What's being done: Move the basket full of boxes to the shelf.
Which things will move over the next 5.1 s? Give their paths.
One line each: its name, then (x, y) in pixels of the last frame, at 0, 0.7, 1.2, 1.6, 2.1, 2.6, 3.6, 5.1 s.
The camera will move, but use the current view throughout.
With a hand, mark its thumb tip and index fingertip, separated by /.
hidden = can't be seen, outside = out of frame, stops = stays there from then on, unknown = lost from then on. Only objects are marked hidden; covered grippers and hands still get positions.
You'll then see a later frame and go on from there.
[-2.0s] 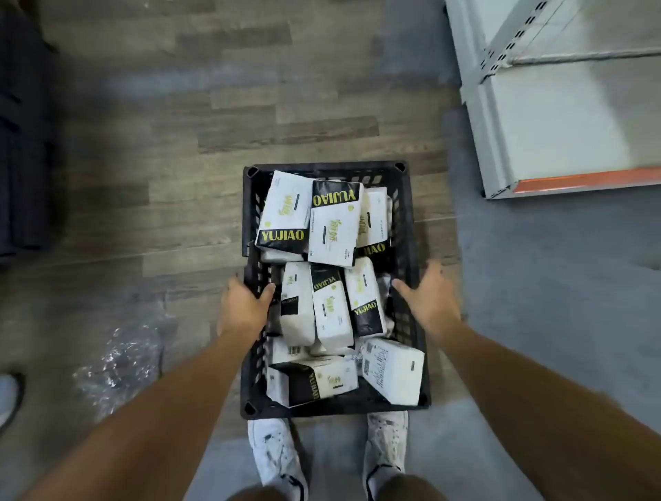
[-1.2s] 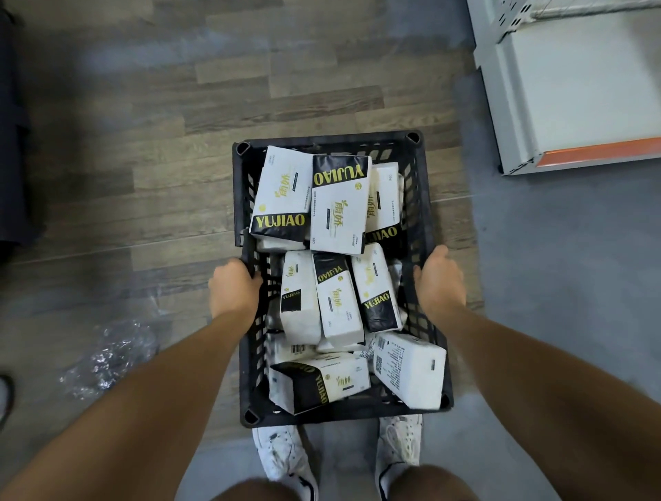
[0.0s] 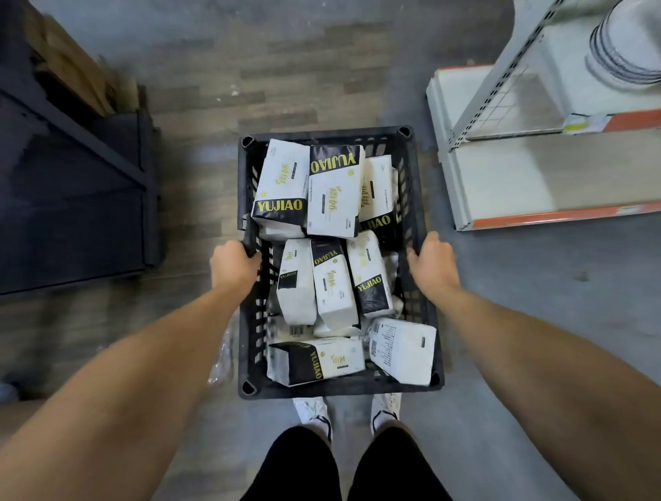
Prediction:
black plastic basket: (335, 261) (275, 286) (183, 405) outside outside outside outside hidden
left hand: (256, 252)/(250, 262) (159, 306)/(149, 331) outside outside outside outside unknown
right hand: (412, 249)/(428, 246) (367, 230)/(385, 221) (244, 290)/(258, 271) (115, 463)/(126, 434) outside outside outside unknown

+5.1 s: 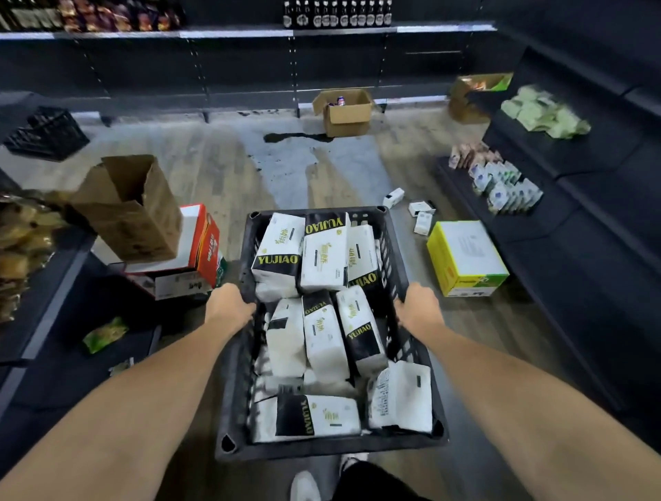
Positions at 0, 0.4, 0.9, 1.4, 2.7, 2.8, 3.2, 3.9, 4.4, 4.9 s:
black plastic basket: (325, 325) (318, 253) (309, 186) (309, 149) (402, 126) (411, 130) (444, 144) (472, 169) (477, 188) (476, 210)
left hand: (254, 306)/(238, 311) (263, 228)/(251, 229) (263, 159)/(256, 160) (272, 117)/(267, 116) (396, 88)/(391, 84) (408, 92)/(403, 89) (450, 106)/(446, 101) (502, 135)/(501, 130) (515, 165)/(516, 160) (512, 190)/(515, 187)
right hand: (397, 300)/(406, 301) (374, 224)/(381, 226) (355, 159)/(360, 160) (350, 129)/(352, 131) (429, 118)/(431, 123) (436, 124)/(439, 129) (465, 142)/(466, 148) (475, 165)/(471, 169) (466, 185)/(463, 184) (461, 206)/(457, 206)

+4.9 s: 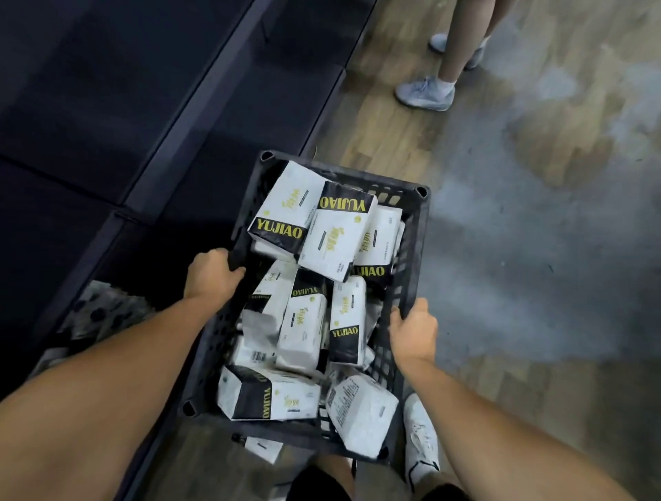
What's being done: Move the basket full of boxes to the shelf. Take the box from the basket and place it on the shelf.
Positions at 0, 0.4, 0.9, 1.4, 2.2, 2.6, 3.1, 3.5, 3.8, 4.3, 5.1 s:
black plastic basket: (313, 303) (300, 301) (297, 297) (303, 294) stops
white and black YUJIAO tissue box: (337, 231) (337, 231) (337, 231) (337, 231) (337, 231) (337, 231) (337, 231) (337, 231) (337, 231) (310, 244) (210, 314)
left hand: (244, 269)/(226, 272) (239, 264)/(225, 268) (235, 269)/(223, 267) (238, 279)/(212, 257) (275, 307)/(232, 280) (396, 372)/(319, 334) (315, 401)/(249, 383) (273, 384)/(212, 371) (289, 347)/(242, 350) (310, 306)/(276, 315) (240, 432)/(190, 450)
right hand: (398, 307)/(409, 314) (380, 306)/(389, 311) (371, 313)/(381, 317) (364, 316)/(381, 310) (374, 308)/(392, 245) (478, 337)/(460, 230) (430, 333)/(379, 257) (379, 270)/(326, 211) (348, 234)/(295, 196) (332, 247)/(280, 214) (259, 308)/(147, 281)

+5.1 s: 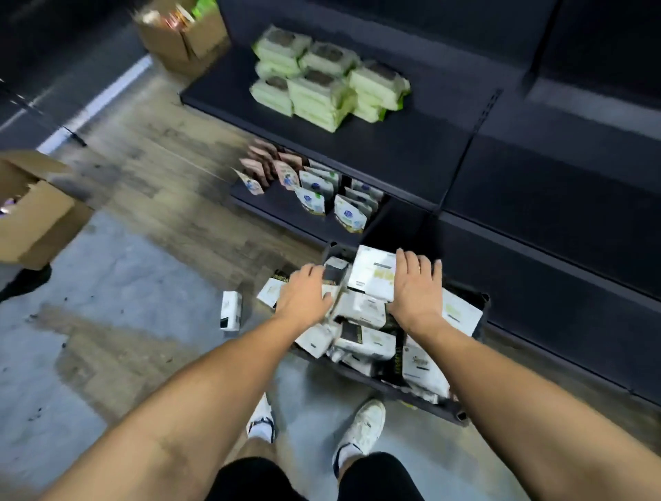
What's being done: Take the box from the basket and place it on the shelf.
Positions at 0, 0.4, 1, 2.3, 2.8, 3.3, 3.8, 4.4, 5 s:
white and black YUJIAO tissue box: (382, 275) (244, 192) (25, 49) outside outside outside outside outside outside
left hand: (328, 290)/(321, 267) (167, 221)/(159, 184) outside outside outside outside outside outside outside
right hand: (384, 300)/(402, 247) (270, 241)/(271, 166) (82, 105)/outside outside outside outside outside outside outside

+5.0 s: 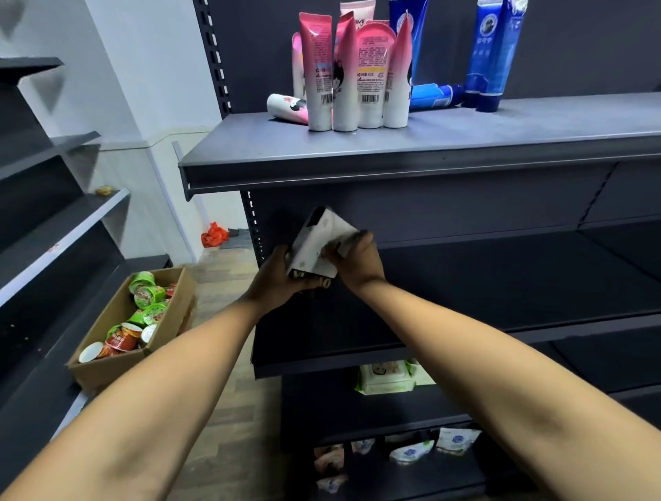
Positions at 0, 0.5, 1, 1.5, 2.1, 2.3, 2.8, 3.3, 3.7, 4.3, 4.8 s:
white and black YUJIAO tissue box: (321, 246) (320, 273) (301, 285) (292, 271) (282, 249) (281, 244) (283, 244) (293, 258) (293, 258) (293, 258) hidden
left hand: (320, 284)/(298, 254) (311, 295)/(298, 255) (266, 317)/(254, 275) (259, 295)/(250, 274) (257, 281)/(250, 264) (259, 278)/(252, 262) (255, 281)/(250, 265) (308, 281)/(300, 270) (351, 296)/(349, 280) (508, 443)/(519, 411) outside
right hand: (322, 248)/(355, 236) (325, 280)/(307, 246) (309, 297)/(296, 264) (300, 277)/(286, 251) (288, 252)/(278, 231) (288, 250)/(277, 228) (291, 255)/(280, 222) (320, 270)/(327, 234) (381, 299)/(395, 275) (549, 493)/(604, 478) outside

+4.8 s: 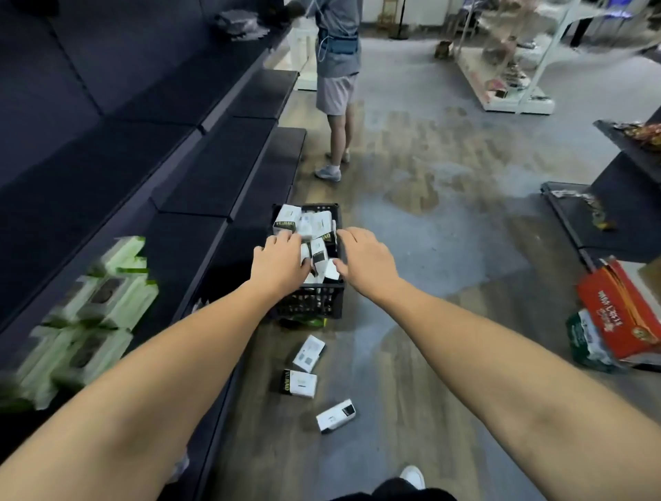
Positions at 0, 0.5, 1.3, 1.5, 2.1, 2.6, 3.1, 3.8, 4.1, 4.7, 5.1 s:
white and black YUJIAO tissue box: (287, 218) (287, 218) (287, 218) (287, 218) (287, 218) (287, 218) (287, 218) (285, 219) (284, 207) (274, 191) (287, 220)
left hand: (308, 258)/(298, 241) (434, 239)/(423, 226) (382, 185)/(373, 183) (359, 184)/(349, 182) (336, 191)/(321, 194) (314, 192)/(302, 196) (294, 206)/(283, 211) (289, 229)/(277, 234) (289, 222)/(278, 227) (282, 211)/(265, 216) (319, 231)/(308, 243)
right hand: (336, 260)/(341, 233) (464, 238)/(467, 217) (417, 181)/(415, 164) (394, 174)/(388, 158) (360, 172)/(346, 162) (336, 172)/(322, 162) (308, 196)/(289, 187) (297, 218)/(275, 210) (297, 207)/(274, 197) (290, 190)/(262, 179) (293, 211)/(272, 209)

